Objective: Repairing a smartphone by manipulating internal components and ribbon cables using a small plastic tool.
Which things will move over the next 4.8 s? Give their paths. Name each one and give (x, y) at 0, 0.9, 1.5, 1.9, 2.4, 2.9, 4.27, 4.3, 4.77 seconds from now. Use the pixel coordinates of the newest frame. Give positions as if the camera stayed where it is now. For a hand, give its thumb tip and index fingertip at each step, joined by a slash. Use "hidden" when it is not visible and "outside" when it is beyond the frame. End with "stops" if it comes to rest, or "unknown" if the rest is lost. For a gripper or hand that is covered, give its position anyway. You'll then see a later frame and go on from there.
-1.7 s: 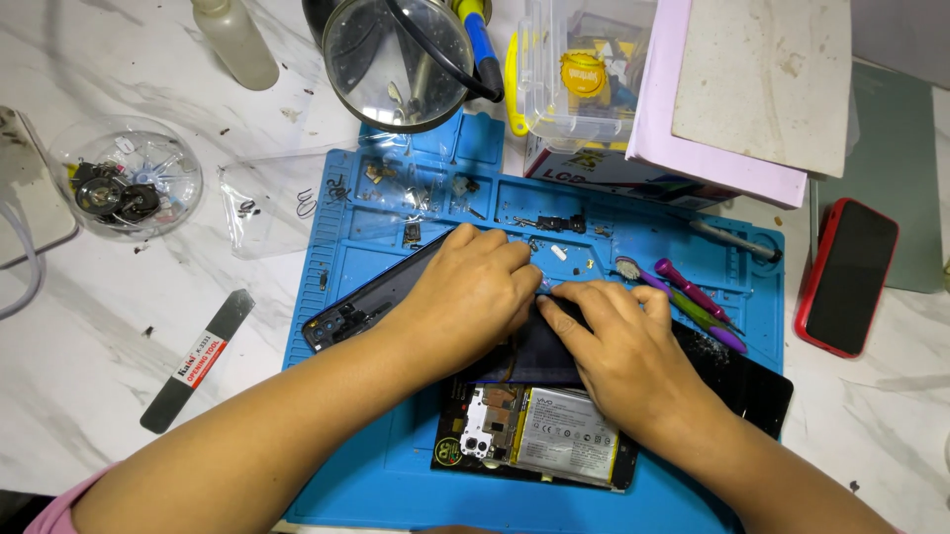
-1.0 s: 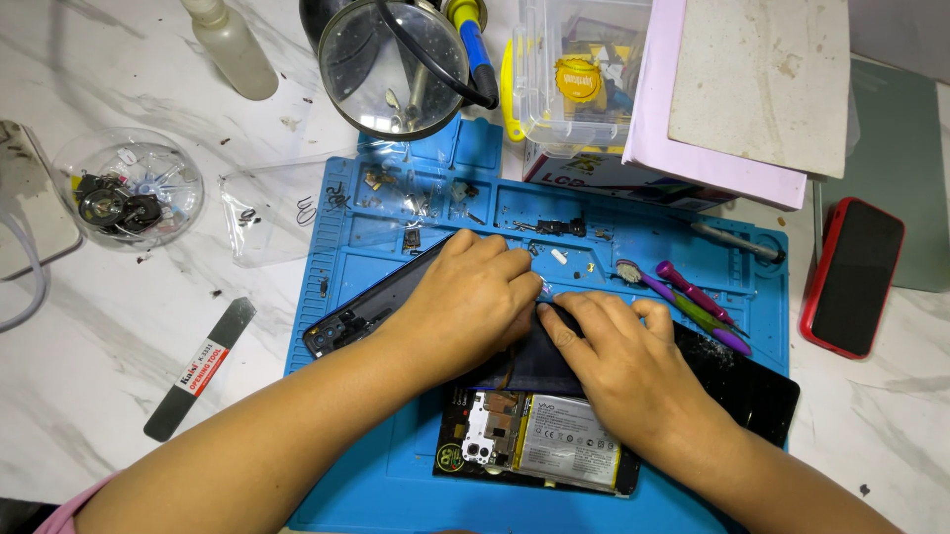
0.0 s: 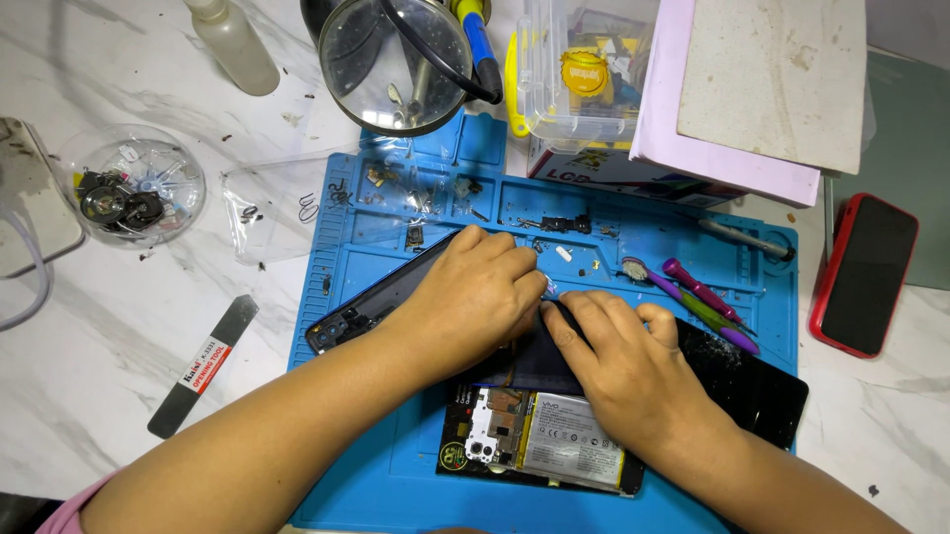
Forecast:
small clear plastic parts bag: (549, 288) (546, 278) (516, 243) (494, 218) (472, 212) stops
left hand: (541, 300)/(521, 298) (531, 310)/(521, 297) (483, 262)/(533, 209) (485, 254)/(472, 257) (481, 288)/(481, 287) (485, 301)/(486, 304) (517, 301)/(510, 303) (513, 295)/(509, 301) (517, 288)/(514, 290)
right hand: (580, 341)/(550, 310) (578, 346)/(550, 314) (583, 343)/(553, 318) (586, 344)/(553, 321) (561, 328)/(545, 312) (566, 339)/(539, 317) (542, 326)/(542, 313) (540, 325)/(541, 313) (548, 312)/(555, 314)

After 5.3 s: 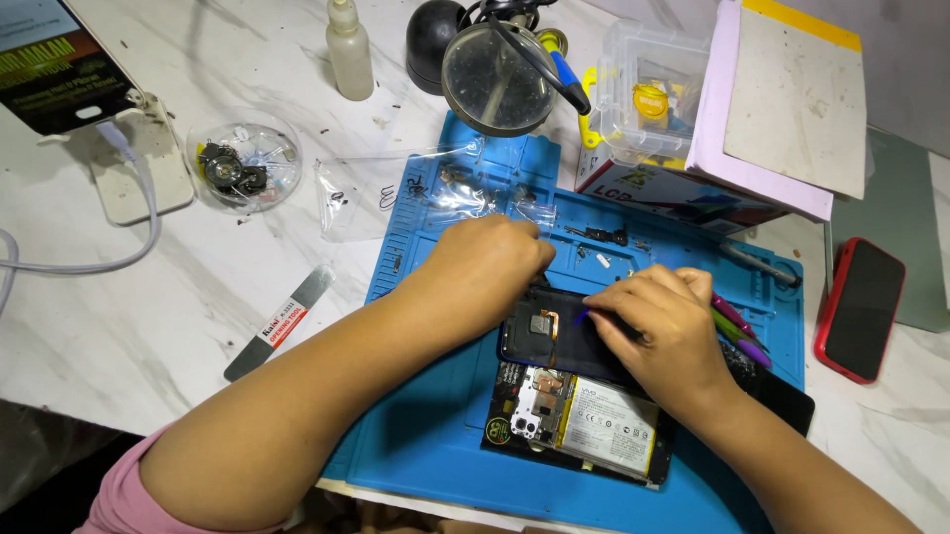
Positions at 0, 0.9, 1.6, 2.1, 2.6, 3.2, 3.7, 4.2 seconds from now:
blue-edged phone back cover with ribbon cable: (583, 337) (576, 337) (564, 305) (569, 349) (573, 328) stops
left hand: (524, 272)/(529, 266) (557, 302)/(559, 294) (564, 261)/(558, 256) (554, 284)/(549, 279) outside outside (480, 377)/(484, 327) (491, 373)/(502, 326)
right hand: (590, 309)/(588, 307) (579, 281)/(576, 279) unknown

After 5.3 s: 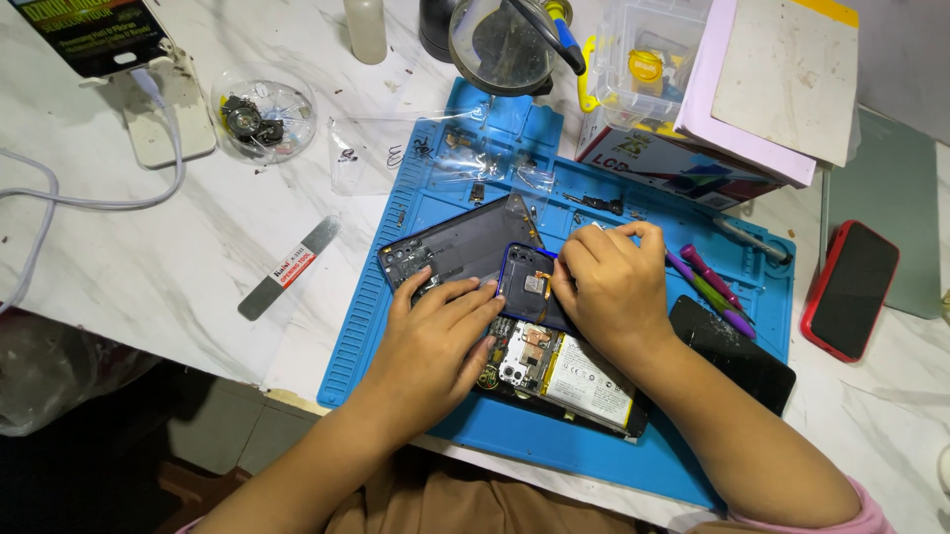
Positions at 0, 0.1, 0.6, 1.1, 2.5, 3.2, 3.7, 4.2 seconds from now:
left hand: (492, 336)/(504, 302) (494, 335)/(505, 301) (515, 252)/(530, 253) (521, 247)/(526, 240) (521, 247)/(527, 243) (527, 248)/(529, 243) stops

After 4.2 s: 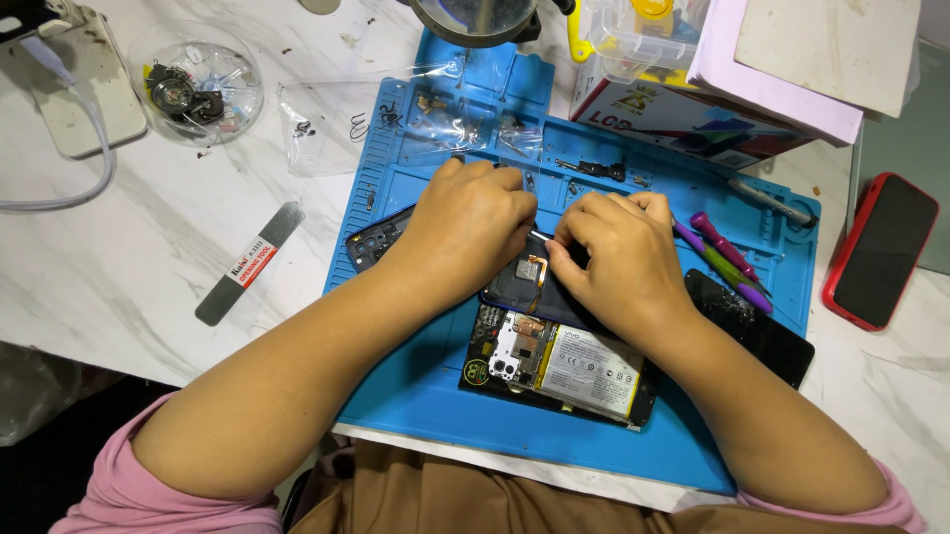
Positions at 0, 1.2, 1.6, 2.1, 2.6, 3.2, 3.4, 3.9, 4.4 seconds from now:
left hand: (518, 230)/(521, 223) (514, 222)/(519, 223) (517, 225)/(521, 224) (517, 227)/(519, 227) (529, 231)/(528, 223) (536, 224)/(529, 224) (534, 224)/(520, 230) (535, 228)/(519, 231) (530, 215)/(528, 223)
right hand: (552, 242)/(566, 251) (551, 235)/(556, 234) (552, 231)/(558, 236) (552, 238)/(558, 234) (554, 239)/(554, 233) (569, 235)/(562, 232) (592, 237)/(584, 230) (581, 243)/(582, 243) (590, 245)/(587, 235)

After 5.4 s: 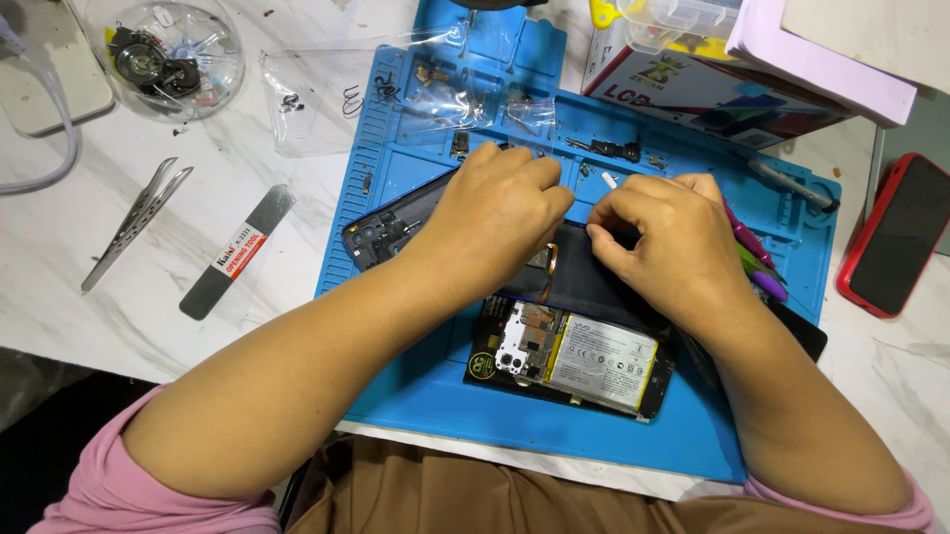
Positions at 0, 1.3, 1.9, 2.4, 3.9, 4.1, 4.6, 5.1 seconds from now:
metal tweezers: (138, 221) (138, 221) (139, 214) (140, 210) (696, 277) (673, 257) (647, 261) (648, 259)
blue-edged phone back cover with ribbon cable: (579, 274) (580, 272) (593, 281) (593, 281) (609, 280) (596, 277) stops
left hand: (553, 209)/(555, 210) (554, 214)/(550, 209) (250, 227)/(229, 194) (251, 272)/(233, 273) (567, 222)/(582, 199) (557, 228)/(573, 210) (565, 218)/(577, 218) (567, 215)/(576, 220)
right hand: (589, 228)/(600, 227) (601, 208)/(605, 202) (693, 213)/(688, 219) (705, 295)/(700, 298) (669, 269)/(683, 277) (638, 246)/(651, 248) (627, 255)/(630, 260) (627, 246)/(628, 254)

